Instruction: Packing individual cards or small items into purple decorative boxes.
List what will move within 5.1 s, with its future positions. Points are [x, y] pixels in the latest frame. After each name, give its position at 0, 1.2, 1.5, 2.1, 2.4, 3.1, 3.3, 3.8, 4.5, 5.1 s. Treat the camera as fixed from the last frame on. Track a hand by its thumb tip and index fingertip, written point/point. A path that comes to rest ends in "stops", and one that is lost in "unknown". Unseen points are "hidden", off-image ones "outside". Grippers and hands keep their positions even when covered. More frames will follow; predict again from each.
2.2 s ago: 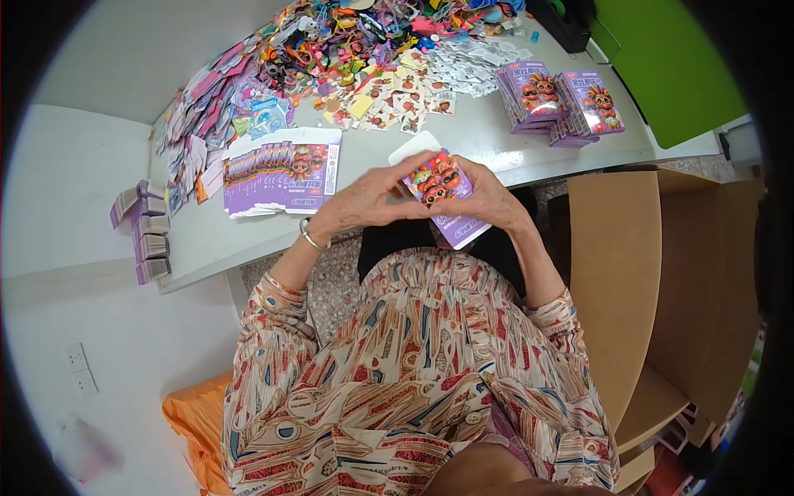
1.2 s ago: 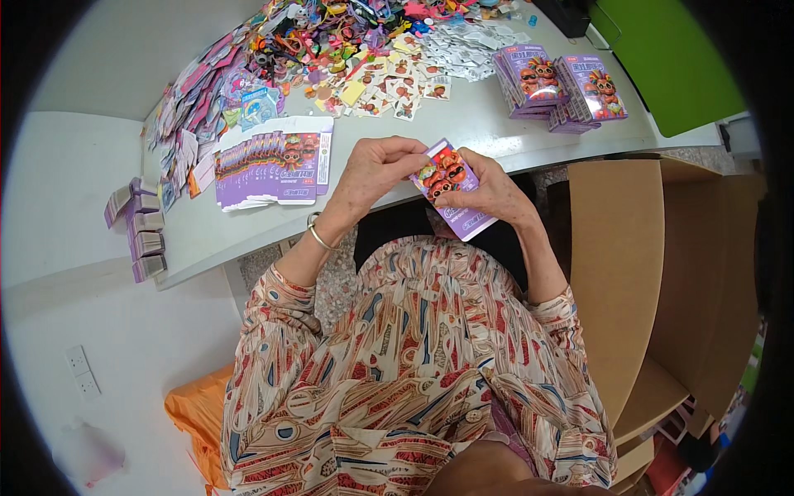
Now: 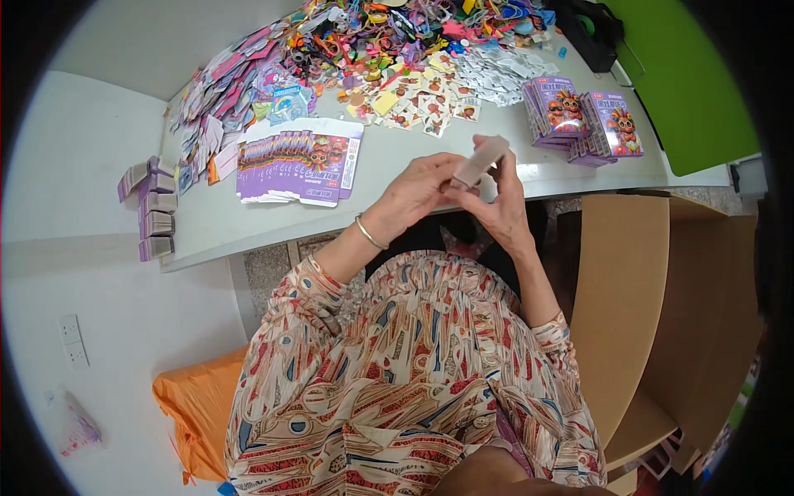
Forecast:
purple cartoon box: [480, 165] [473, 146] [471, 145] [486, 146] stops
cartoon sticker with yellow backing: hidden [381, 83] [405, 96] [472, 119] [471, 122] [473, 122] [473, 123] [469, 122] hidden hidden
small silver packet: hidden hidden hidden hidden hidden hidden hidden [491, 49] [474, 112] hidden
left hand: [452, 161]/[463, 158] [372, 75]/[370, 77] [394, 77]/[392, 81] [477, 80]/[476, 77] [506, 68]/[507, 55] [493, 54]/[488, 54] [486, 49]/[482, 47] [484, 60]/[479, 57] [466, 108]/[464, 100] [484, 124]/[460, 139]
right hand: [453, 196]/[486, 136] [467, 175]/[500, 133] [465, 176]/[498, 133] [477, 172]/[515, 135] [474, 172]/[513, 135] [475, 173]/[514, 137] [476, 173]/[516, 136] [474, 173]/[513, 137] stops

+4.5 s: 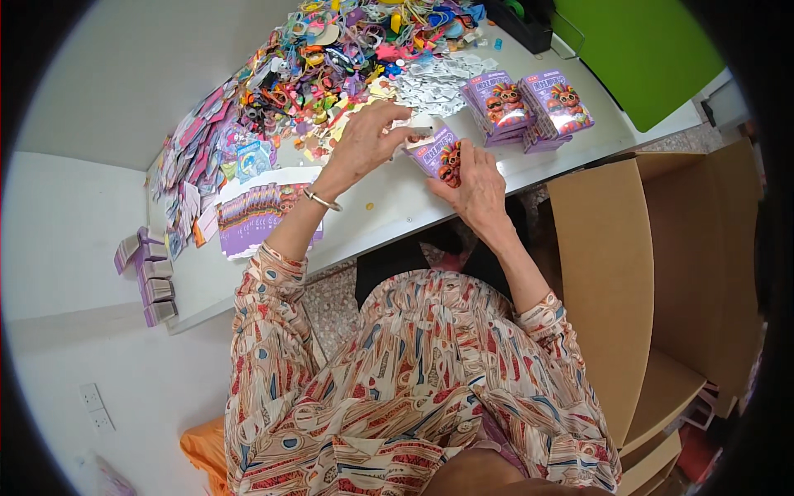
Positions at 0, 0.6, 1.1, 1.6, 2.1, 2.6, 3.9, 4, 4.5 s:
purple cartoon box: [438, 155] [439, 159] [435, 155] [432, 157] [425, 158] [415, 163] [420, 167] [422, 166] [426, 159]
blue printed card: [253, 159] [253, 159] [253, 159] [260, 150] [254, 134] [314, 106] hidden hidden hidden
left hand: [411, 129]/[408, 122] [432, 139]/[415, 159] [371, 125]/[382, 126] [268, 162]/[248, 150] [239, 134]/[233, 129] [310, 113]/[305, 111] [396, 150]/[392, 147] [396, 150]/[391, 147] [328, 104]/[317, 109]
right hand: [434, 185]/[462, 143] [434, 185]/[461, 147] [426, 177]/[454, 141] [421, 178]/[449, 141] [416, 184]/[443, 144] [410, 187]/[436, 144] [415, 193]/[438, 151] [417, 192]/[440, 151] [420, 185]/[447, 145]

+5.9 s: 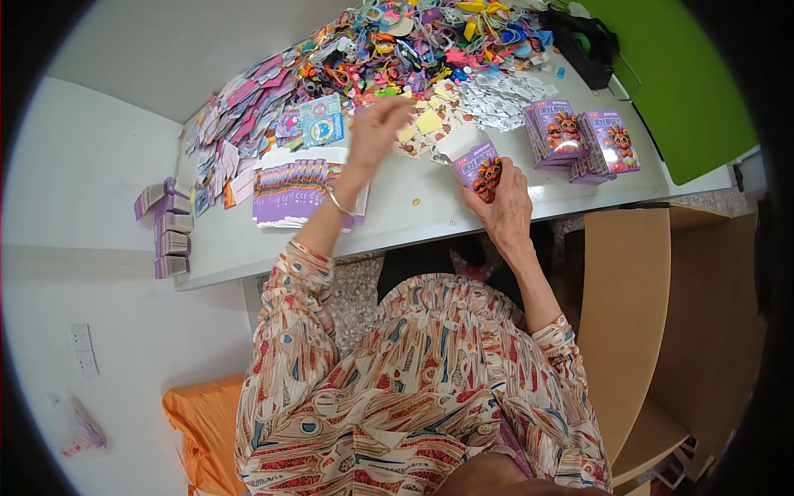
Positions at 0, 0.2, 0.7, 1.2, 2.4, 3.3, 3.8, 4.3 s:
purple cartoon box: [478, 170] [478, 170] [478, 169] [477, 169] [473, 167] [484, 184] [485, 182] [482, 192]
left hand: [407, 113]/[411, 108] [356, 125]/[350, 121] [350, 126]/[350, 122] [357, 126]/[357, 123] [455, 139]/[456, 124] [477, 183]/[483, 163] [476, 184]/[479, 154] [474, 180]/[478, 170]
right hand: [467, 191]/[500, 160] [466, 189]/[499, 160] [466, 190]/[500, 160] [465, 191]/[499, 160] [463, 191]/[495, 161] [466, 202]/[497, 150] [469, 198]/[500, 150] [468, 207]/[501, 155]

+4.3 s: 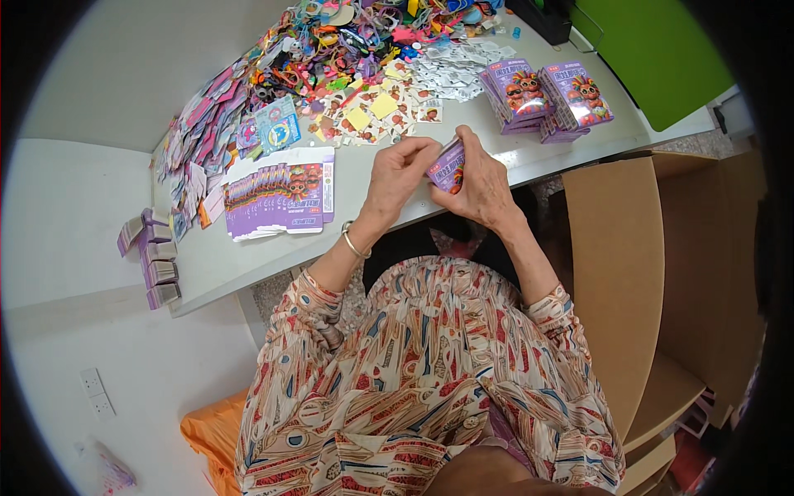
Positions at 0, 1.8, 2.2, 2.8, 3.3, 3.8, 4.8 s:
purple cartoon box: [448, 167] [488, 78] [528, 88] stops
purple cartoon box: [308, 190] [308, 190] [308, 190] [308, 190] [304, 194] [304, 219] [300, 224]
pale blue and pink card: [248, 133] [248, 133] [248, 133] [281, 110] [275, 114] stops
left hand: [437, 157]/[441, 146] [447, 65]/[447, 65] [478, 61]/[465, 51] [285, 126]/[258, 112] [314, 216]/[301, 154] [301, 166]/[288, 163] [313, 197]/[292, 182]
right hand: [437, 185]/[463, 126] [446, 182]/[486, 127] [471, 147]/[490, 123] [458, 152]/[472, 138] [465, 151]/[477, 136] [419, 174]/[436, 151] [343, 243]/[337, 193]

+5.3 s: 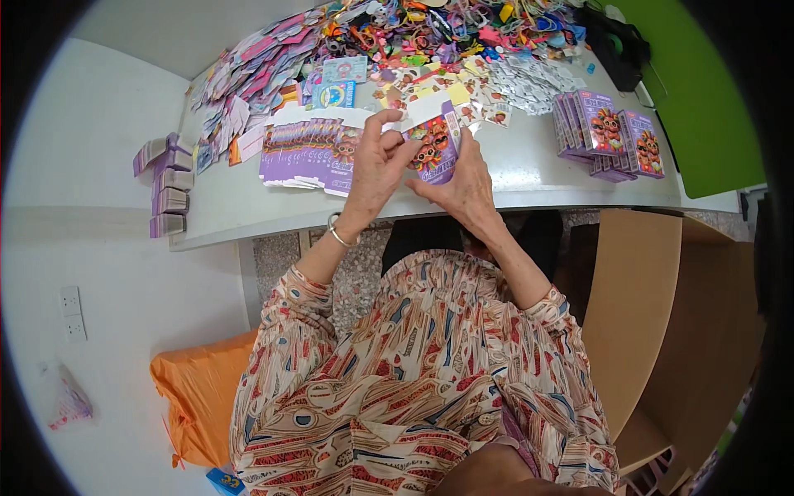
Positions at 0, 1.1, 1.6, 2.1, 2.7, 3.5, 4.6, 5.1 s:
purple cartoon box: [431, 145] [471, 183] [484, 189] [485, 200] [489, 203] [522, 153] [503, 154] [500, 154]
left hand: [417, 146]/[403, 118] [448, 189]/[458, 127] [463, 190]/[468, 138] [455, 161]/[461, 154] [453, 181]/[460, 164] [431, 177]/[434, 169] [378, 94]/[370, 91] [389, 97]/[387, 97]
right hand: [412, 182]/[464, 129] [455, 208]/[451, 170] [461, 208]/[457, 171] [463, 218]/[460, 179] [464, 219]/[461, 181] [499, 177]/[530, 141] [490, 180]/[520, 141] [489, 181]/[516, 144]

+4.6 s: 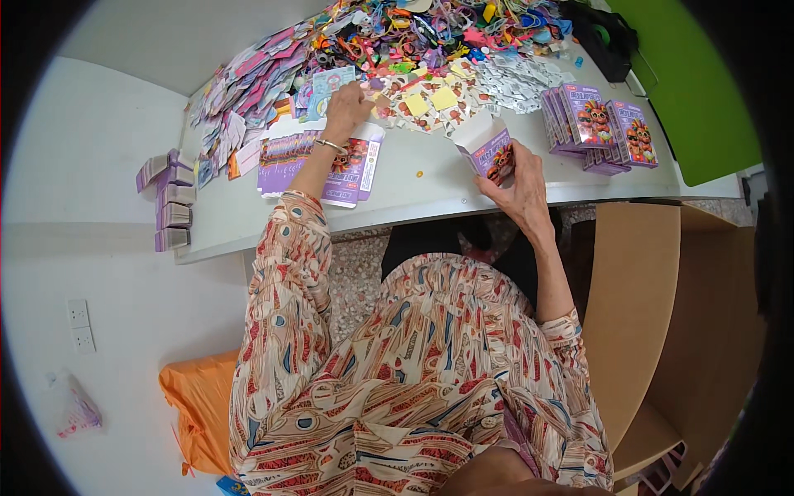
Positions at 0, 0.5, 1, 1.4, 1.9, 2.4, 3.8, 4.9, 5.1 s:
purple cartoon box: [490, 154] [487, 154] [487, 152] [486, 155] [484, 151] [484, 153] [510, 156] [506, 151] [505, 150]
cartoon sticker with yellow backing: [417, 105] [417, 105] [418, 100] [406, 82] [468, 102] [476, 125] hidden hidden hidden
small silver packet: hidden hidden hidden hidden hidden hidden [479, 77] [492, 107] [492, 117]
left hand: [369, 102]/[361, 100] [379, 105]/[378, 104] [417, 108]/[407, 97] [394, 78]/[389, 77] [444, 90]/[448, 94] [461, 114]/[457, 110] [478, 73]/[480, 67] [485, 104]/[486, 100] [488, 109]/[488, 107]
right hand: [482, 181]/[510, 140] [480, 182]/[507, 143] [482, 180]/[507, 141] [482, 180]/[507, 143] [479, 177]/[507, 143] [478, 178]/[508, 144] [498, 181]/[532, 155] stops

